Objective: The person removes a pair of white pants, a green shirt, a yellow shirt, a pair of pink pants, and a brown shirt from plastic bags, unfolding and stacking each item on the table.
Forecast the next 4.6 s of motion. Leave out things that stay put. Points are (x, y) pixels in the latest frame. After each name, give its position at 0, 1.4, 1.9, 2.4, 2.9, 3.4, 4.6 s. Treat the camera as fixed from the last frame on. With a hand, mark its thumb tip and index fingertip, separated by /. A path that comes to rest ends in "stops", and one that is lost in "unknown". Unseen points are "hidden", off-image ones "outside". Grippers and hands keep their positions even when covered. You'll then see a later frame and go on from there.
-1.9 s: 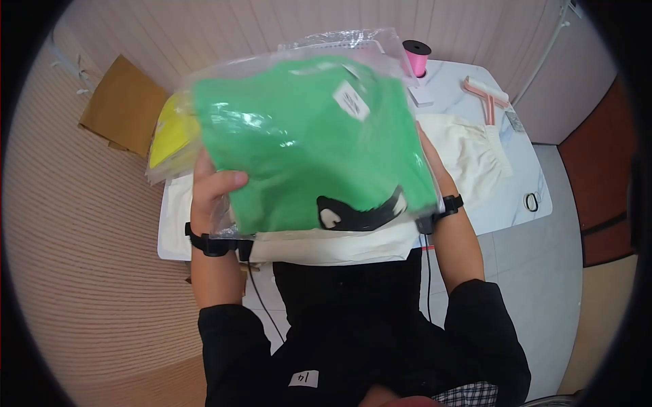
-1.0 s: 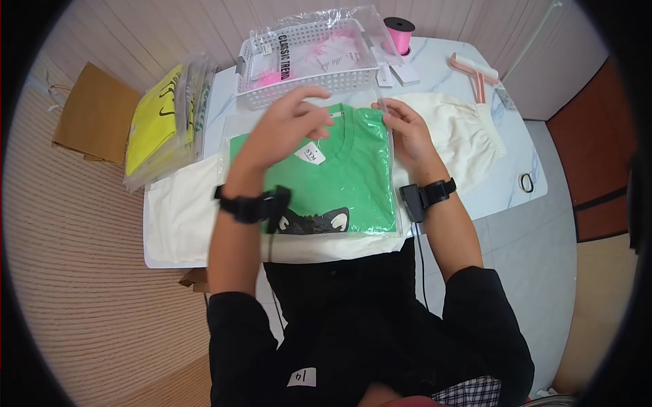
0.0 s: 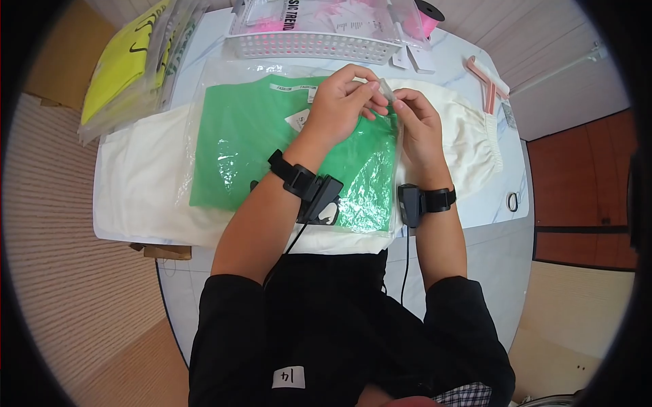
green T-shirt with cat print: (280, 148) (204, 159) (213, 158) (220, 153) (225, 151) (247, 137) (519, 126)
clear plastic bag with black lettering: (280, 142) (250, 135) (251, 135) (262, 134) (267, 132) (283, 125) (324, 132)
left hand: (375, 84)/(377, 82) (342, 70)/(325, 86) (339, 89)/(333, 101) (355, 95)/(351, 104) (378, 105)/(371, 116) (375, 101)/(360, 110) (357, 101)/(353, 111)
right hand: (397, 102)/(393, 95) (367, 150)/(374, 147) (373, 147)/(383, 148) (383, 113)/(378, 110) (367, 134)/(363, 104) (404, 111)/(400, 92) (581, 150)/(584, 133)

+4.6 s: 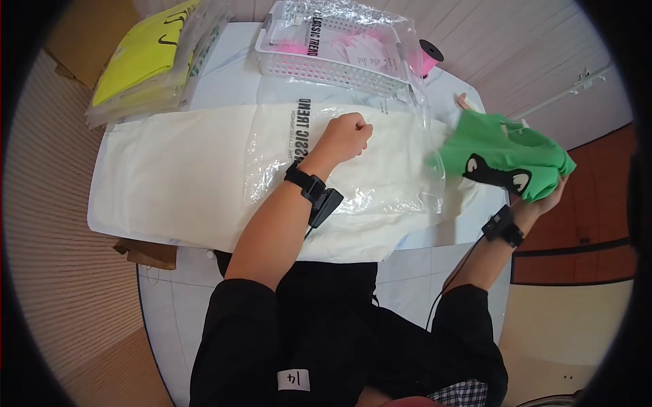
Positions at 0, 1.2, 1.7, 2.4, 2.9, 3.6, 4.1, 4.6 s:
green T-shirt with cat print: (504, 155) (431, 189) (431, 189) (431, 189) (431, 189) (431, 189) (439, 181) (449, 188)
clear plastic bag with black lettering: (341, 153) (333, 147) (373, 119) (370, 43) (372, 32) (360, 43) stops
left hand: (370, 128)/(365, 137) (375, 128)/(368, 134) (365, 96)/(362, 106) (345, 89)/(343, 96) (355, 98)/(351, 106) (360, 102)/(357, 109) (373, 116)/(369, 123) (375, 119)/(371, 125)
right hand: (556, 173)/(559, 158) (422, 138)/(419, 131) (470, 121)/(464, 118) (444, 75)/(447, 68) (444, 52)/(447, 45) (442, 76)/(453, 65) (468, 175)/(470, 159) (475, 189)/(483, 174)

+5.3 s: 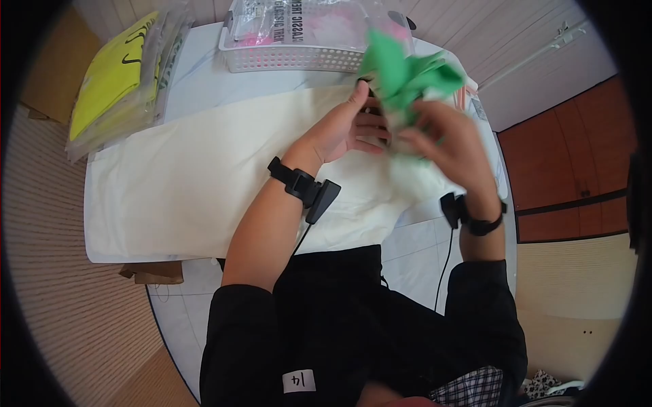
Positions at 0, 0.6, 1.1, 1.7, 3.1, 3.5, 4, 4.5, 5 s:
green T-shirt with cat print: (407, 86) (377, 136) (398, 135) (407, 143) (447, 134) (499, 145) hidden (349, 164) (363, 175)
left hand: (369, 87)/(387, 106) (363, 104)/(368, 89) (315, 69)/(318, 57) (335, 91)/(310, 74) (364, 103)/(369, 106) (200, 42)/(219, 29) unknown
right hand: (410, 134)/(415, 107) (387, 155)/(407, 103) (488, 116)/(487, 109) (507, 121)/(503, 114) (536, 134)/(532, 114) (571, 172)/(572, 153) (603, 177)/(605, 164) (450, 162)/(460, 141) (495, 110)/(490, 89)

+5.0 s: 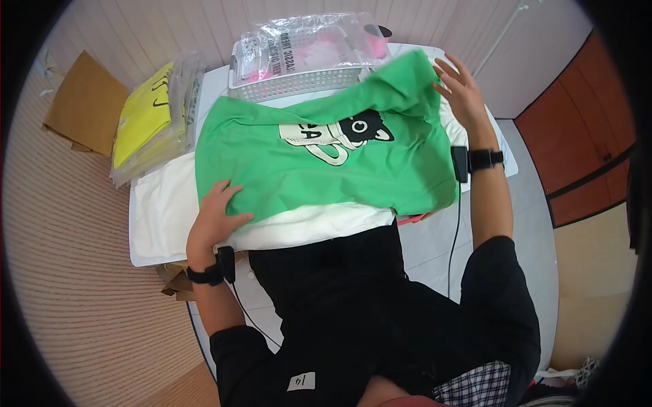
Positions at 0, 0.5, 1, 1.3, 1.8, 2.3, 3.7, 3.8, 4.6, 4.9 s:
green T-shirt with cat print: (326, 158) (327, 154) (331, 156) (329, 173) (315, 176) (320, 163) (310, 167) stops
yellow T-shirt in clear zip bag: (145, 112) (145, 112) (145, 112) (145, 112) (145, 112) (145, 112) (145, 112) (145, 112) (168, 119) (183, 114)
left hand: (248, 216)/(239, 189) (201, 188)/(202, 182) (167, 214)/(170, 208) (203, 236)/(201, 227) (235, 153)/(228, 130) (246, 114)/(245, 113) (177, 123)/(187, 116) (185, 118)/(194, 111) (190, 123)/(194, 118) (194, 117)/(188, 107)
right hand: (445, 78)/(441, 62) (435, 146)/(438, 128) (482, 147)/(474, 137) (462, 162)/(461, 150) (420, 78)/(424, 72) (354, 91)/(350, 91) (349, 96)/(344, 95) (349, 96)/(344, 95) unknown

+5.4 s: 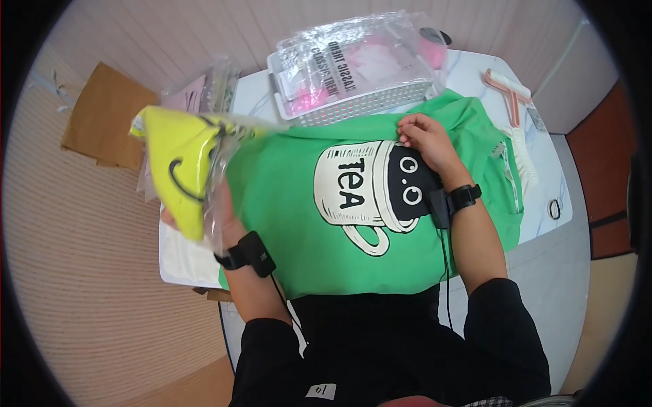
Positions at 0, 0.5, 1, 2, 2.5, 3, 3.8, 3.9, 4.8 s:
yellow T-shirt in clear zip bag: (188, 163) (275, 159) (282, 187) (358, 189) (343, 190) (350, 183) stops
left hand: (167, 200)/(176, 153) (194, 196)/(219, 158) (201, 198)/(224, 160) (239, 199)/(239, 209) (420, 124)/(416, 114) (406, 127)/(405, 117) (406, 126)/(405, 120) (405, 126)/(404, 120) (405, 116)/(407, 116)
right hand: (405, 126)/(400, 124) (356, 127)/(351, 102) (361, 130)/(344, 131) (424, 140)/(419, 124) (427, 135)/(421, 115) (427, 140)/(416, 117) (432, 134)/(424, 132) (429, 133)/(423, 132) (426, 135)/(425, 130)

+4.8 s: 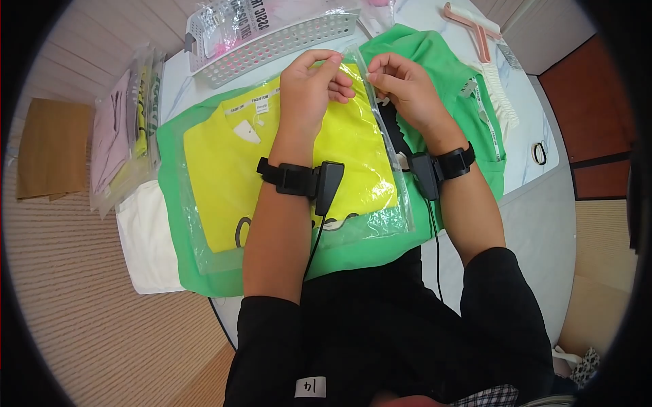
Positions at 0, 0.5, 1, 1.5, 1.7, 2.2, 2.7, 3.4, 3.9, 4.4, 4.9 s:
yellow T-shirt in clear zip bag: (280, 158) (280, 159) (283, 159) (279, 160) (277, 160) (278, 161) (280, 159) (285, 155) (287, 156) (288, 154) (266, 157)
left hand: (339, 57)/(342, 57) (331, 54)/(336, 54) (315, 49)/(321, 47) (285, 46)/(293, 41) (275, 46)/(284, 41) unknown
right hand: (371, 76)/(369, 71) (370, 78)/(367, 70) (370, 89)/(366, 79) (369, 108)/(369, 100) (369, 114)/(369, 106) (373, 141)/(377, 131) (381, 143)/(387, 153) (390, 165)/(398, 175) (376, 130)/(369, 138) (362, 105)/(350, 93) (345, 131)/(346, 97)

